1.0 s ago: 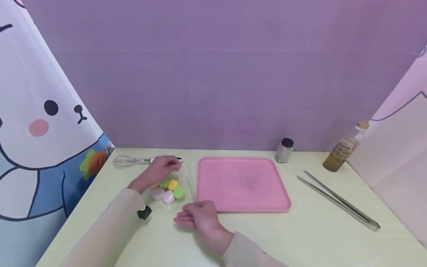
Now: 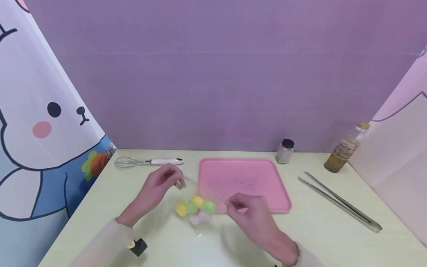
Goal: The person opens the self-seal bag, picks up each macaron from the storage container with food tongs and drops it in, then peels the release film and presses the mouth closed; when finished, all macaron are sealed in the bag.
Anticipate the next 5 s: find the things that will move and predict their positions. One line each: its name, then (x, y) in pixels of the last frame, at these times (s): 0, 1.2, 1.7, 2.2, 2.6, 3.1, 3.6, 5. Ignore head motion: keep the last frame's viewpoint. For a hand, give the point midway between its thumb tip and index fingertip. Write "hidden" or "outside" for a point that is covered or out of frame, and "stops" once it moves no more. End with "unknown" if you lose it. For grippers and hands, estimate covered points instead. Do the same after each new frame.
clear self-seal bag of macarons: (199, 205) (229, 214) (232, 215) (233, 217) (233, 218) (232, 216) (227, 221) (225, 222)
left hand: (179, 177) (199, 197) (207, 199) (209, 203) (209, 206) (210, 206) (210, 207) (213, 210)
right hand: (224, 207) (260, 197) (260, 200) (263, 200) (262, 197) (235, 191) (213, 190) (213, 196)

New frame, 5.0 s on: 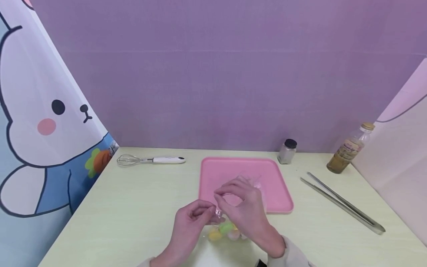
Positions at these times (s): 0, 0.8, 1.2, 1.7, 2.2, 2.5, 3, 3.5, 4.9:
clear self-seal bag of macarons: (227, 222) (227, 222) (227, 221) (228, 220) (231, 218) (234, 218) stops
thin release film strip: hidden hidden hidden hidden hidden (246, 184) (267, 179) (296, 174) hidden
right hand: (215, 196) (217, 192) (219, 190) (224, 186) (234, 180) (247, 173) (272, 160) (310, 147) (301, 187)

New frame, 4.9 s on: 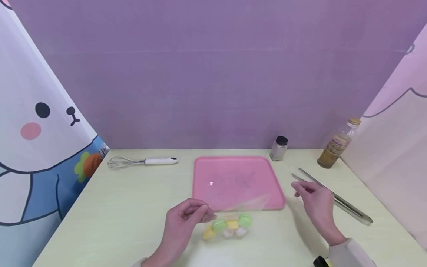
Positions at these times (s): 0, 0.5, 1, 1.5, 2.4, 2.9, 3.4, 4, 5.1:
right hand: (292, 184) (296, 195) (300, 194) (297, 196) (258, 200) (260, 200) (258, 205) (259, 201) (261, 207)

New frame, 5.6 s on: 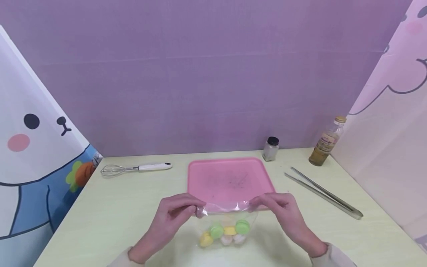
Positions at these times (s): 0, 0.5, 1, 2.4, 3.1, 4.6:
left hand: (199, 208) (203, 208) (202, 205) (217, 211) (217, 212) (211, 210)
right hand: (255, 200) (251, 204) (253, 202) (241, 205) (228, 211) (248, 210)

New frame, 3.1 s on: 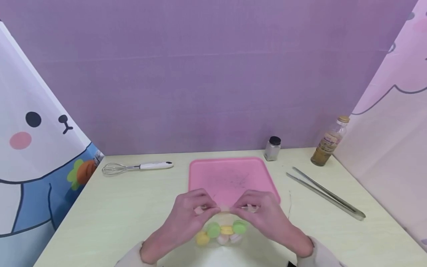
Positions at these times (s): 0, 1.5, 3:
clear self-seal bag of macarons: (224, 226) (225, 226) (165, 216)
left hand: (218, 212) (212, 210) (141, 191)
right hand: (230, 212) (249, 210) (182, 194)

